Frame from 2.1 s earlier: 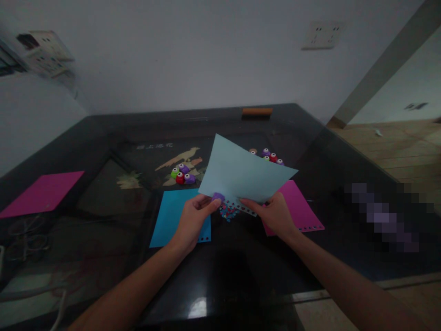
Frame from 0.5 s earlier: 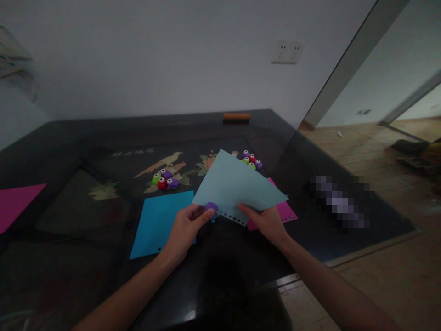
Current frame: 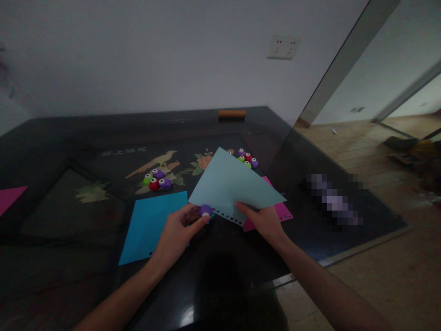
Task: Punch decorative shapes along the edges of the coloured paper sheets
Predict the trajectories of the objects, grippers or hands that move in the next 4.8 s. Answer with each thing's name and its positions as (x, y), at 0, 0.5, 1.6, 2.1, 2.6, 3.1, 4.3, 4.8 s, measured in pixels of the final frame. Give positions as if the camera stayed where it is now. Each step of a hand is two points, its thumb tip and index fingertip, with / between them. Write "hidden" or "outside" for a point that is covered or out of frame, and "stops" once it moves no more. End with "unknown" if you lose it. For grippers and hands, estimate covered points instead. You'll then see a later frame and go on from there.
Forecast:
pale blue paper sheet: (234, 185) (244, 179) (258, 180) (276, 162) (283, 171) (283, 173) (260, 188) (253, 190)
purple craft punch: (206, 212) (202, 209) (197, 207) (200, 193) (220, 167) (228, 169) stops
left hand: (210, 217)/(208, 210) (205, 218)/(205, 197) (196, 214)/(204, 196) (204, 195)/(207, 185) (225, 171)/(225, 165) (231, 170)/(228, 169) (230, 192)/(232, 192) (227, 194)/(225, 196)
right hand: (237, 202)/(236, 190) (245, 197)/(247, 185) (261, 187)/(263, 183) (278, 182)/(277, 178) (292, 184)/(289, 180) (295, 183)/(289, 180) (275, 193)/(270, 190) (274, 193)/(271, 190)

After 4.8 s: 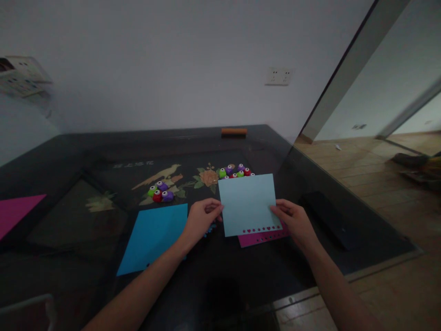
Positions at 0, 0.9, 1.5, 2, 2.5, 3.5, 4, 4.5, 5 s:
pale blue paper sheet: (249, 204) (261, 208) (259, 214) stops
left hand: (225, 207)/(223, 209) (227, 214)/(230, 208) (236, 231)/(241, 219) (237, 233)/(241, 220) (236, 233)/(241, 219) (236, 233)/(241, 220) (236, 232)/(241, 219) (234, 230)/(241, 218) (234, 229)/(241, 215)
right hand: (270, 207)/(267, 205) (279, 209)/(281, 202) (277, 213)/(277, 205) (277, 213)/(276, 205) (278, 212)/(276, 205) (279, 207)/(277, 204) stops

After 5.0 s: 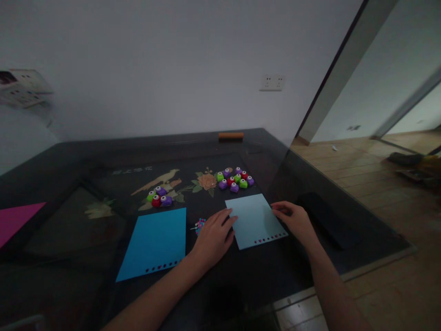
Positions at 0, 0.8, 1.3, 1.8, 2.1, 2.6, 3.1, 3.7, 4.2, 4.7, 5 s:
bright blue paper sheet: (155, 242) (155, 242) (155, 242) (156, 243) (159, 241) (160, 237) (159, 237) (158, 235) (160, 209) (152, 191) (150, 192)
left hand: (231, 231)/(238, 218) (141, 210)/(149, 207) (145, 217)/(153, 207) (150, 234)/(152, 208) (151, 237)/(154, 211) (152, 233)/(155, 209) (152, 233)/(154, 208) (152, 231)/(150, 212) (143, 214)/(150, 210) (146, 215)/(147, 229) (149, 221)/(148, 233)
right hand: (274, 210)/(272, 207) (276, 204)/(277, 202) (247, 197)/(247, 193) (176, 221)/(178, 205) (176, 231)/(177, 206) (176, 228)/(178, 207) (176, 227)/(175, 209) (179, 213)/(180, 210) (175, 188)/(178, 187) (171, 189)/(172, 188) (169, 191)/(172, 193)

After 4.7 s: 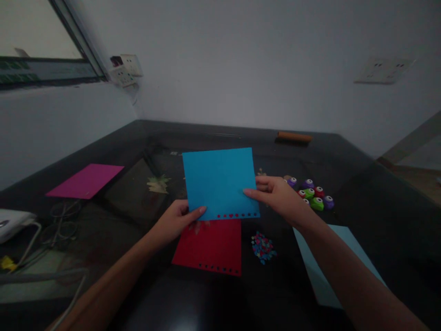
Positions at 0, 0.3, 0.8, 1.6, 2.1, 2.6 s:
bright blue paper sheet: (220, 185) (218, 185) (215, 184) (172, 159) (179, 162) (184, 163)
red craft punch: hidden hidden hidden (210, 194) (212, 190) (231, 189)
left hand: (207, 210)/(203, 225) (208, 218)/(204, 230) (209, 222)/(208, 226) (185, 187)/(190, 194) (188, 189)/(194, 197) (191, 192)/(195, 198)
right hand: (244, 190)/(240, 187) (242, 191)/(241, 193) (245, 186)/(245, 190) (211, 193)/(216, 190) (204, 195)/(213, 189) (221, 196)/(224, 189)

